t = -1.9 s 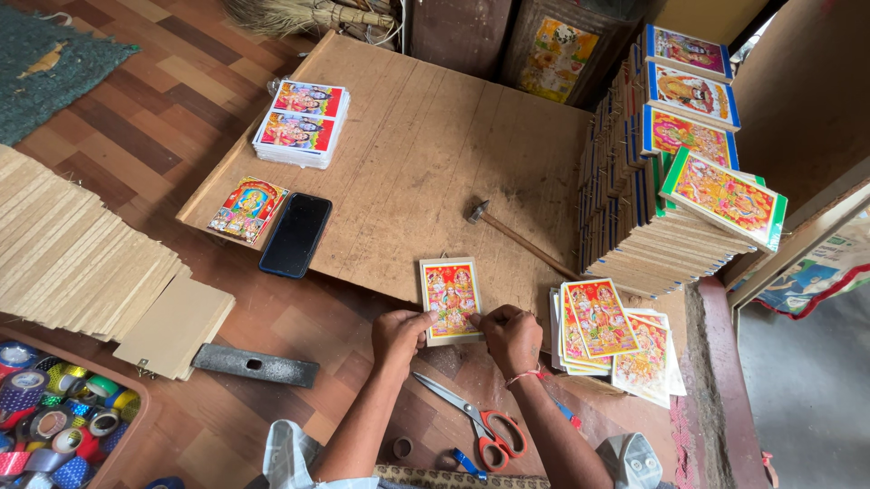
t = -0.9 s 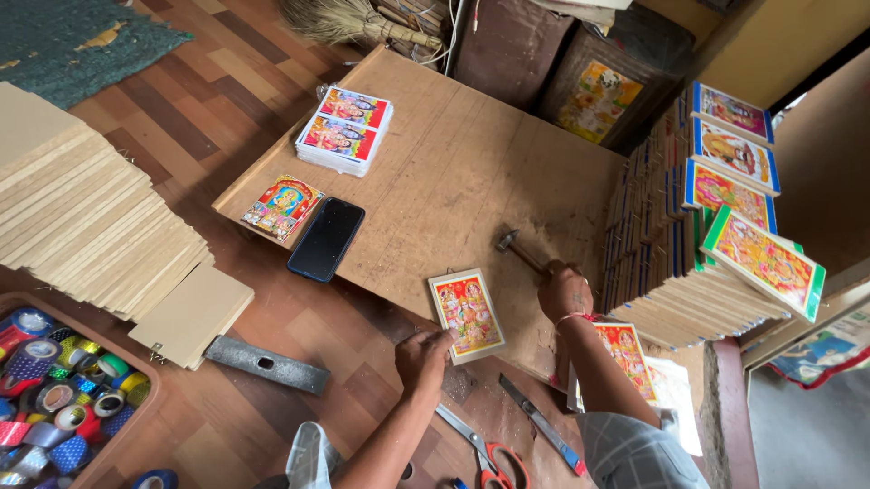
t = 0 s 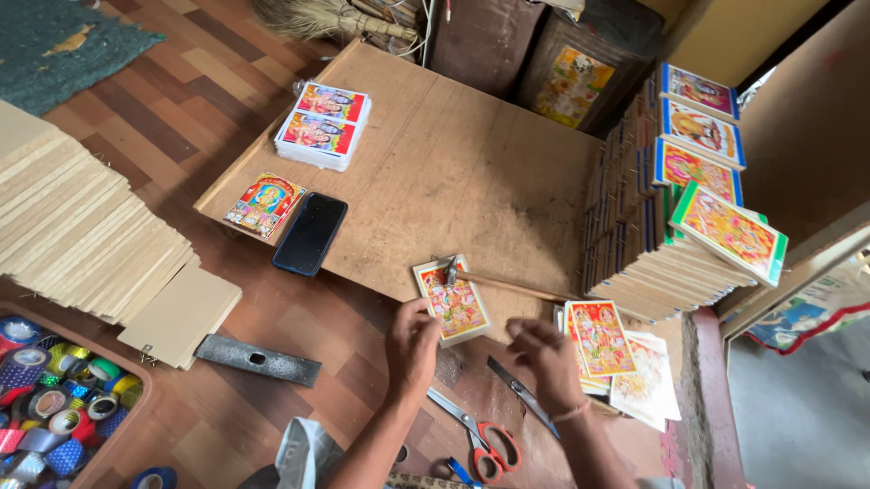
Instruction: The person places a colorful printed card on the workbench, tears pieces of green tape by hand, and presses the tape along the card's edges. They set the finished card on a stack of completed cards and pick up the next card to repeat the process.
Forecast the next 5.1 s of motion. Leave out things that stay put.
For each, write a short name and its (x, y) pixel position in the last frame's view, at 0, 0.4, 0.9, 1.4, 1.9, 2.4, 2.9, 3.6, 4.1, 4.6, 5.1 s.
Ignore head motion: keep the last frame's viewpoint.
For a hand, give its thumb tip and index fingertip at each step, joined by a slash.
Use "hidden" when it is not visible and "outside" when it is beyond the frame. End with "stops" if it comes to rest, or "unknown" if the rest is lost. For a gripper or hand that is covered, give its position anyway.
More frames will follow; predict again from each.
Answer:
green tape roll: hidden (459, 356) (467, 357) (461, 362) (443, 362) (432, 354) (451, 339) (433, 343) (438, 338) hidden hidden
left hand: (436, 319)/(431, 304) (469, 369)/(467, 319) (468, 370)/(476, 316) (475, 374)/(467, 319) (459, 364)/(442, 376) (441, 351)/(428, 363) (447, 337)/(452, 342) (428, 337)/(410, 351) (445, 334)/(443, 347) (442, 348)/(420, 362) (441, 345)/(436, 350)
right hand: (513, 329)/(508, 325) (486, 353)/(471, 346) (481, 353)/(470, 350) (489, 351)/(479, 352) (488, 349)/(490, 345) (490, 341)/(490, 336) (491, 345)/(477, 349) (485, 338)/(463, 344) (496, 332)/(491, 332) stops

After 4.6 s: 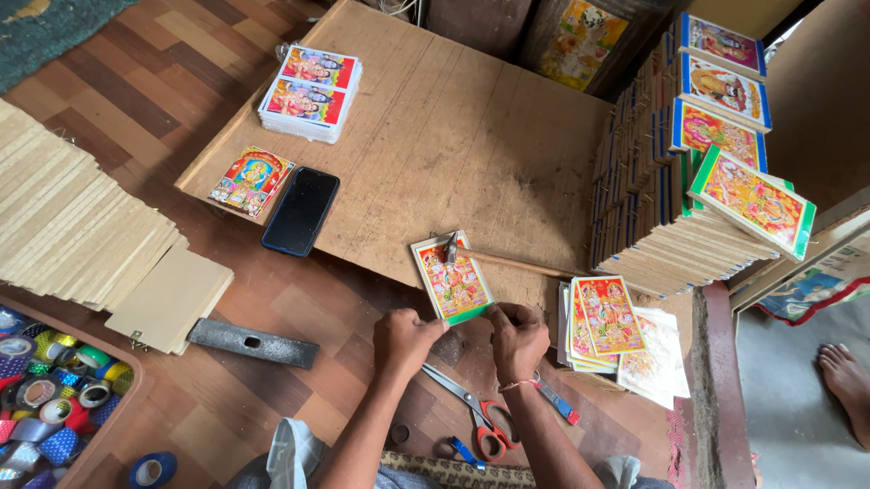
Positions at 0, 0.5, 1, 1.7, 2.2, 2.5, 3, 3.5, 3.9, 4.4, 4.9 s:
utility knife with red end: (551, 395) (551, 395) (551, 395) (551, 395) (551, 395) (551, 395) (551, 407) (575, 447) (523, 350) (476, 326) (467, 319)
left hand: (444, 325)/(421, 339) (443, 321)/(438, 326) (442, 321)/(438, 326) (442, 322)/(438, 324) (441, 322)/(439, 327) (443, 321)/(445, 325) (455, 301)/(451, 314) (459, 296)/(451, 299) (462, 280)/(450, 263) (455, 304)/(458, 276) (453, 307)/(458, 278)
right hand: (494, 306)/(496, 308) (495, 306)/(499, 310) (493, 304)/(502, 307) (496, 308)/(497, 303) (453, 317)/(498, 304) (498, 298)/(495, 298) (510, 358)/(520, 356) (504, 366)/(507, 349) (491, 362)/(487, 328) (484, 344)/(474, 320) (479, 332)/(469, 311)

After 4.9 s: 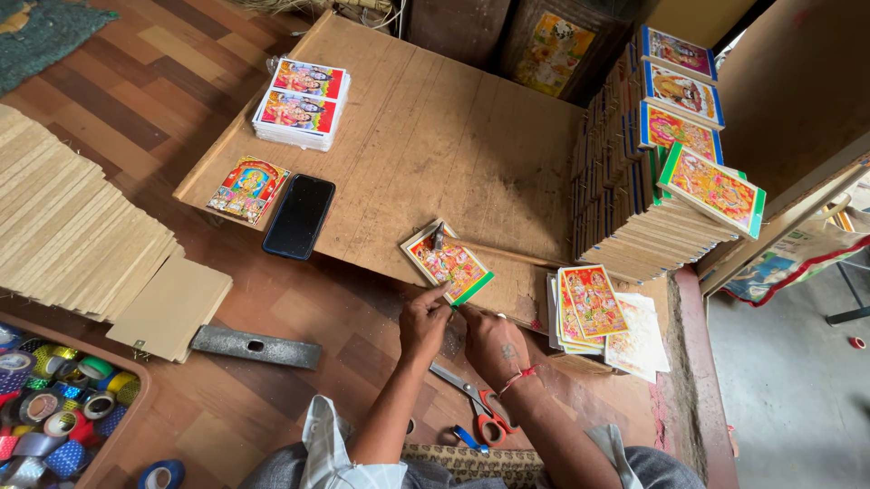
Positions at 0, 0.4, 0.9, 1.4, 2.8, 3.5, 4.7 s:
small wooden-handled hammer: (496, 251) (496, 251) (496, 251) (497, 248) (506, 232) stops
green tape roll: hidden hidden (443, 317) (411, 285) (434, 321) (457, 317) (449, 321)
utility knife with red end: (462, 311) (463, 318) (516, 370) stops
left hand: (445, 305)/(449, 277) (442, 307)/(448, 279) (442, 300)/(448, 278) (408, 256)/(398, 244) (440, 290)/(443, 300) (470, 329)/(450, 275) (463, 316)/(447, 340)
right hand: (472, 327)/(461, 308) (482, 342)/(466, 319) (447, 302)/(467, 284) (501, 255)/(509, 223) (490, 299)/(489, 279) (480, 307)/(466, 310) (493, 281)/(494, 279)

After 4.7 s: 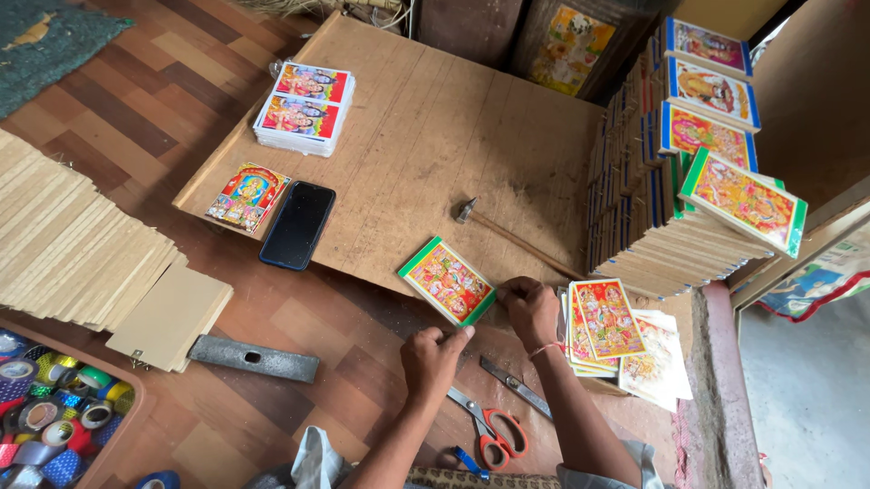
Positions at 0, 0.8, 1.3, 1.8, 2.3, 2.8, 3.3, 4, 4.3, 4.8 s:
utility knife with red end: (523, 393) (523, 393) (523, 393) (523, 393) (523, 393) (523, 393) (503, 383) (456, 328) stops
left hand: (469, 329)/(451, 353) (462, 329)/(453, 336) (458, 331)/(452, 338) (455, 333)/(452, 338) (453, 323)/(453, 325) (453, 312)/(452, 317) (453, 318)/(443, 287) (447, 317)/(443, 284) stops
right hand: (503, 292)/(504, 289) (500, 293)/(501, 291) (498, 294)/(500, 287) (500, 294)/(501, 289) (490, 293)/(497, 286) (505, 330)/(507, 325) (502, 378)/(506, 366) (474, 351)/(461, 309) stops

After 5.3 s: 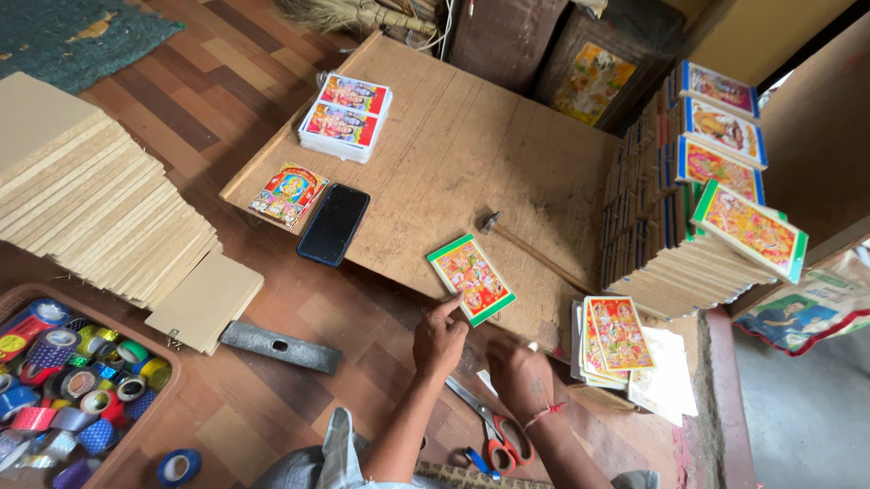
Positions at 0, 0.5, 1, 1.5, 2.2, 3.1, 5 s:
colorful deity card on a backing board: (470, 280) (468, 275) (726, 217) (745, 225) (753, 158) (731, 167) (716, 164)
green tape roll: hidden hidden (436, 310) (430, 311) (424, 316) (427, 315) (328, 296)
utility knife with red end: (495, 353) (512, 375) (527, 396) stops
green-edged deity picture board: (749, 230) (749, 230) hidden hidden (739, 176) (720, 188) hidden
left hand: (458, 325)/(462, 293) (459, 309)/(457, 285) (436, 289)/(434, 280) (431, 292)/(428, 282) (425, 297)/(424, 288) (431, 294)/(429, 288) (367, 275)/(368, 279)
right hand: (487, 353)/(483, 343) (467, 316)/(486, 290) (710, 277)/(755, 236) (739, 271)/(750, 215) (743, 198)/(743, 137) (743, 210)/(744, 174) (556, 376)/(564, 353)

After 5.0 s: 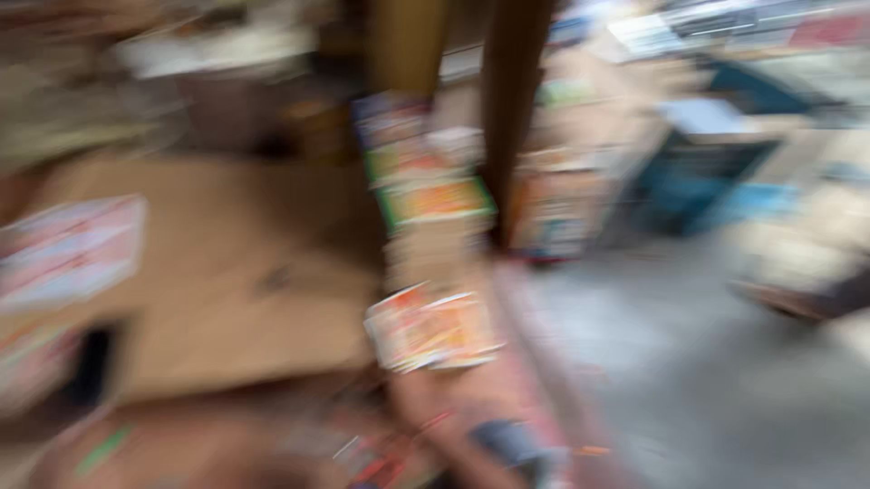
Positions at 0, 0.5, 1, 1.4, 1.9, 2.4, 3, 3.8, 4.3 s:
green tape roll: (103, 451) hidden hidden hidden (149, 470) (274, 443) (274, 430) (284, 412) (271, 414)
plain beige backing board: hidden outside outside outside (246, 414) (299, 360) (292, 359) (281, 360) (293, 366)
red and yellow printed deity card: (404, 326) (404, 326) (404, 326) (404, 326) (404, 326) (404, 326) (413, 310) (297, 362) (282, 366)
left hand: (146, 402)/(154, 405) outside outside outside (178, 441)/(180, 447) (275, 404)/(281, 412) (273, 388)/(278, 397) (286, 380)/(292, 388) (276, 376)/(283, 385)
right hand: (378, 384)/(378, 361) (353, 389)/(357, 372) (353, 397)/(356, 378) (354, 399)/(358, 385) (324, 384)/(315, 393) (358, 343)/(372, 324) (432, 309)/(442, 300) (333, 354)/(337, 352) (322, 361)/(332, 355)

